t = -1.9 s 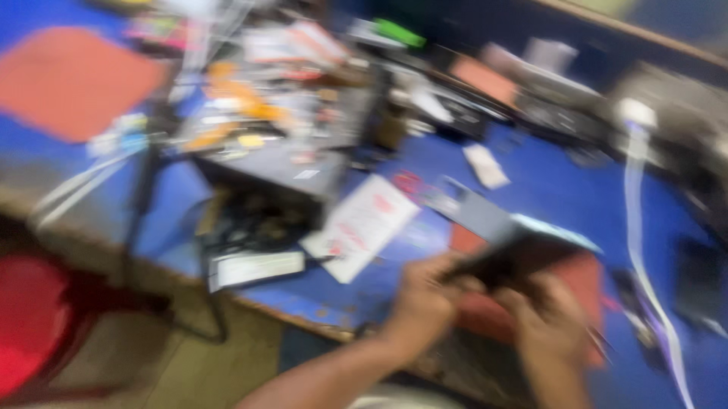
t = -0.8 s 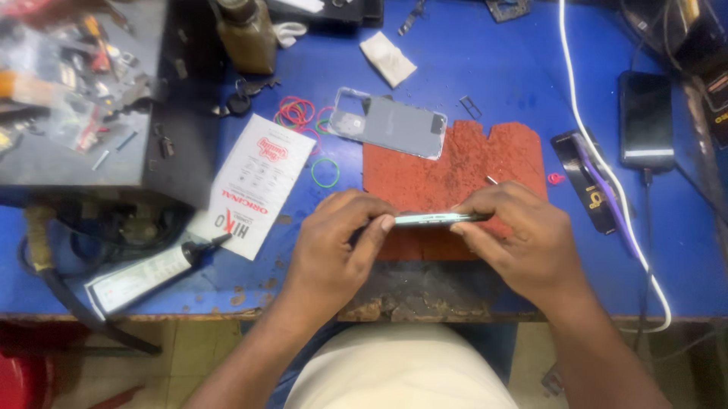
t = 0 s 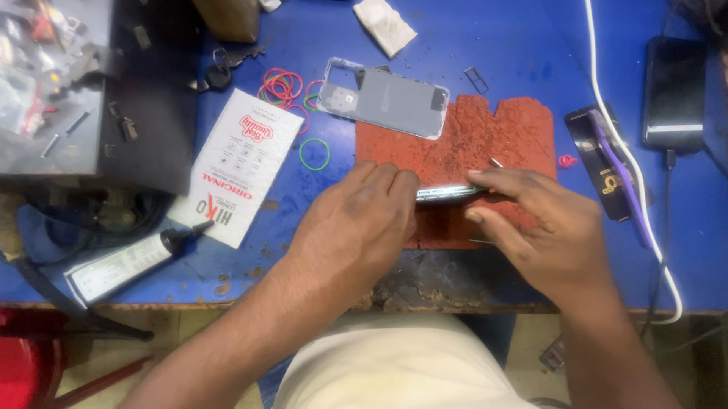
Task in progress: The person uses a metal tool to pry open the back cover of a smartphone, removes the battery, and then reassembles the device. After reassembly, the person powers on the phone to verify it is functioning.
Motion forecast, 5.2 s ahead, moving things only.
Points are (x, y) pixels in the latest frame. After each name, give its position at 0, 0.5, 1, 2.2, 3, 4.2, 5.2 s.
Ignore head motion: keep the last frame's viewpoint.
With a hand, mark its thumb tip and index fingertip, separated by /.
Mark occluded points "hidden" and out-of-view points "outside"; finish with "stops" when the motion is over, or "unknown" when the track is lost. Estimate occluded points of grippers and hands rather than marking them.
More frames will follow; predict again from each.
light teal smartphone without back cover: (425, 195) (425, 200) (420, 220) (390, 201) (392, 205) stops
metal tweezers: (498, 165) (542, 192) (597, 185) (478, 219) (476, 224) stops
left hand: (407, 212)/(401, 206) (407, 217)/(405, 214) (390, 246)/(403, 228) (382, 240)/(392, 216) (386, 236)/(392, 218) (383, 240)/(393, 223) (383, 234)/(393, 223)
right hand: (473, 209)/(481, 174) (549, 203)/(559, 194) (554, 204)/(560, 187) (447, 235)/(453, 221) (447, 242)/(451, 226) stops

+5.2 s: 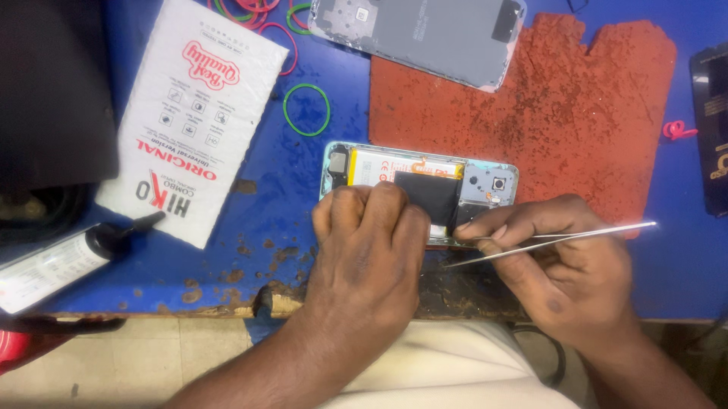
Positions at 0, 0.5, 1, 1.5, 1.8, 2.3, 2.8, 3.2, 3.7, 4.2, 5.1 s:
light teal smartphone without back cover: (421, 193) (421, 192) (420, 191) (421, 193) (420, 192) (420, 193) (429, 198) (443, 219) (449, 228) (450, 221) (475, 218)
metal tweezers: (551, 242) (551, 241) (555, 240) (555, 242) (554, 244) (549, 238) (695, 222) outside (655, 283) (549, 264) (565, 237)
left hand: (407, 242)/(423, 226) (409, 244)/(421, 230) (407, 254)/(423, 233) (408, 250)/(424, 238) (410, 248)/(422, 238) (412, 248)/(423, 237) (413, 250)/(424, 210) (423, 271)/(412, 211) (437, 246)/(413, 214) (432, 227)/(425, 218) (396, 219)/(416, 178)
right hand: (496, 248)/(510, 233) (496, 250)/(509, 233) (502, 250)/(513, 234) (500, 251)/(513, 236) (495, 250)/(511, 234) (496, 250)/(506, 234) (651, 217)/(678, 213) (723, 236)/outside (567, 216)/(626, 267) (509, 218)/(566, 231) (504, 194)/(561, 208)

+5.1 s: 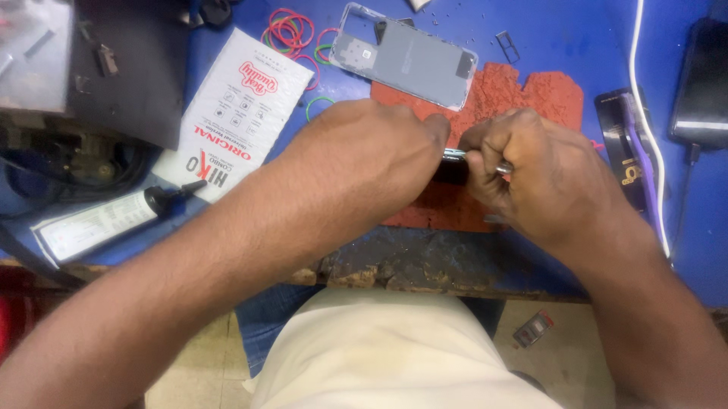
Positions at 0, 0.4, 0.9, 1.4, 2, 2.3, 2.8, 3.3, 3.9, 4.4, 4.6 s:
metal tweezers: (503, 168) (505, 151) (623, 152) (552, 188) (569, 177) (560, 185) (561, 193) (557, 194) (559, 180) (534, 209) (529, 208)
left hand: (399, 168)/(413, 138) (418, 144)/(417, 128) (424, 142)/(417, 136) (430, 149)/(420, 134) (434, 149)/(420, 136) (432, 149)/(419, 140) (438, 156)/(423, 143) (445, 150)/(419, 148) (441, 155)/(419, 151) (441, 157)/(422, 148) (439, 160)/(422, 149)
right hand: (466, 152)/(496, 143) (470, 143)/(502, 137) (583, 116)/(591, 124) (502, 160)/(516, 166) (509, 158)/(522, 162) (502, 160)/(518, 170) (500, 168)/(521, 178) (496, 167)/(516, 176) (500, 161)/(513, 165) (473, 195)/(495, 189) (472, 194)/(494, 195)

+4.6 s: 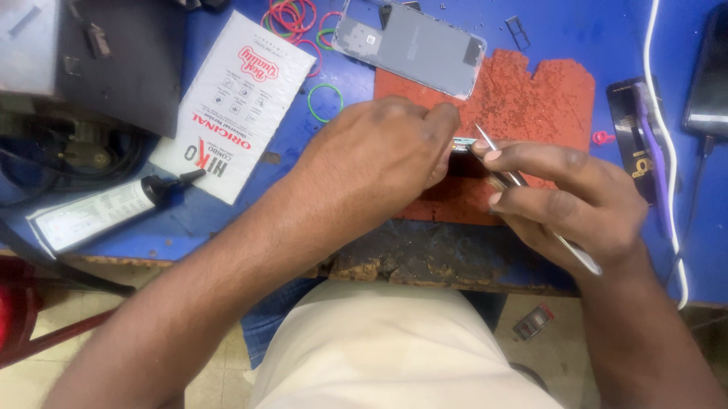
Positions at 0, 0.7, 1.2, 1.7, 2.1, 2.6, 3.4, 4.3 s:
metal tweezers: (538, 204) (536, 204) (518, 217) (568, 213) (537, 216) (540, 211) (536, 215) (491, 226)
left hand: (445, 153)/(427, 142) (442, 149)/(428, 142) (435, 154)/(428, 147) (437, 168)/(425, 149) stops
right hand: (479, 189)/(502, 190) (482, 193)/(496, 194) (474, 193)/(493, 205) (507, 211)/(516, 208) (483, 197)/(503, 204) (475, 193)/(489, 193) (477, 199)/(489, 207) (472, 209)/(476, 213)

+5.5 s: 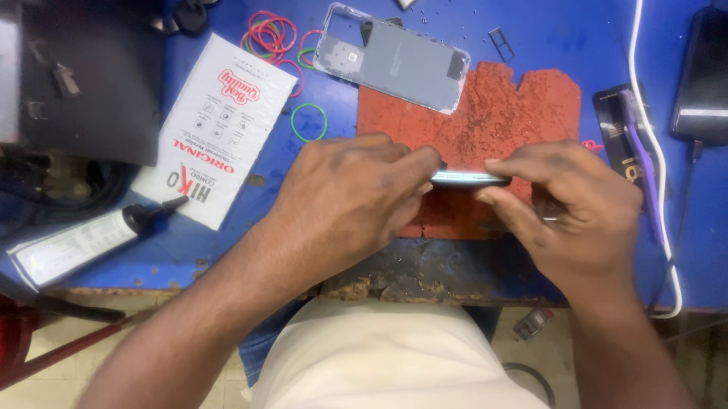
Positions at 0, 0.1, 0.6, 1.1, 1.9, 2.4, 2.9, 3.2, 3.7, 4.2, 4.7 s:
light teal smartphone without back cover: (444, 180) (444, 178) (441, 175) (401, 176) (400, 182) (406, 179) (399, 181) (398, 182) (367, 176) (426, 195) (413, 201)
metal tweezers: (551, 218) (570, 211) (585, 194) (477, 229) (493, 238) (484, 236) (468, 237) (457, 237) (395, 221) (496, 230) (605, 240)
left hand: (418, 189)/(415, 177) (419, 188)/(417, 177) (418, 185)/(414, 165) (356, 183)/(374, 165) (362, 189)/(372, 170) (362, 186)/(373, 167) (361, 189)/(369, 175) (361, 188)/(368, 174) (358, 180)/(356, 166) (376, 203)/(384, 178) (366, 215)/(365, 177)
right hand: (481, 188)/(496, 168) (487, 184)/(502, 165) (500, 178)/(512, 163) (433, 191)/(448, 169) (443, 187)/(459, 171) (446, 185)/(450, 175) (442, 183)/(444, 180) (439, 187)/(440, 179) (387, 189)/(388, 164) (437, 206)/(459, 185) (486, 208)/(502, 196)

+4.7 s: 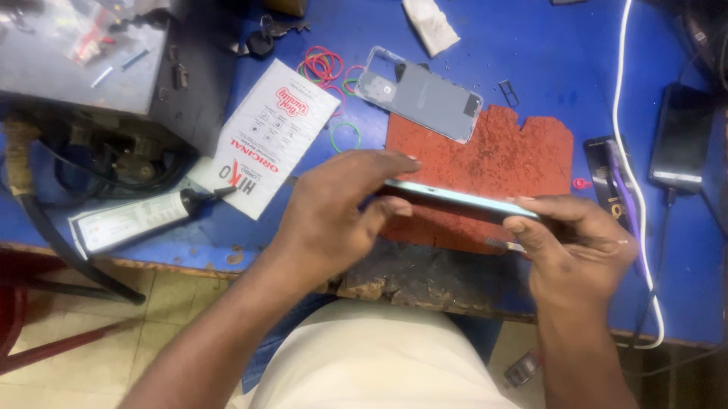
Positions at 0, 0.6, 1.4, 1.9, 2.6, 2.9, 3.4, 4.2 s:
light teal smartphone without back cover: (449, 199) (443, 194) (415, 180) (415, 187) (415, 191) (416, 191) (416, 190) (432, 191)
metal tweezers: (609, 242) (506, 239) (569, 206) (551, 218) (557, 221) (558, 223) (558, 226) (530, 189)
left hand: (412, 204)/(418, 170) (411, 182)/(417, 164) (430, 192)/(416, 164) (428, 198)/(411, 167) (429, 200)/(410, 170) (430, 202)/(411, 172) (430, 202)/(413, 171) (454, 210)/(448, 183)
right hand: (507, 213)/(522, 203) (476, 210)/(488, 193) (637, 200)/(552, 206) (499, 217)/(518, 212) (498, 213)/(525, 209) (501, 213)/(527, 209) (497, 216)/(518, 214) (485, 213)/(479, 200)

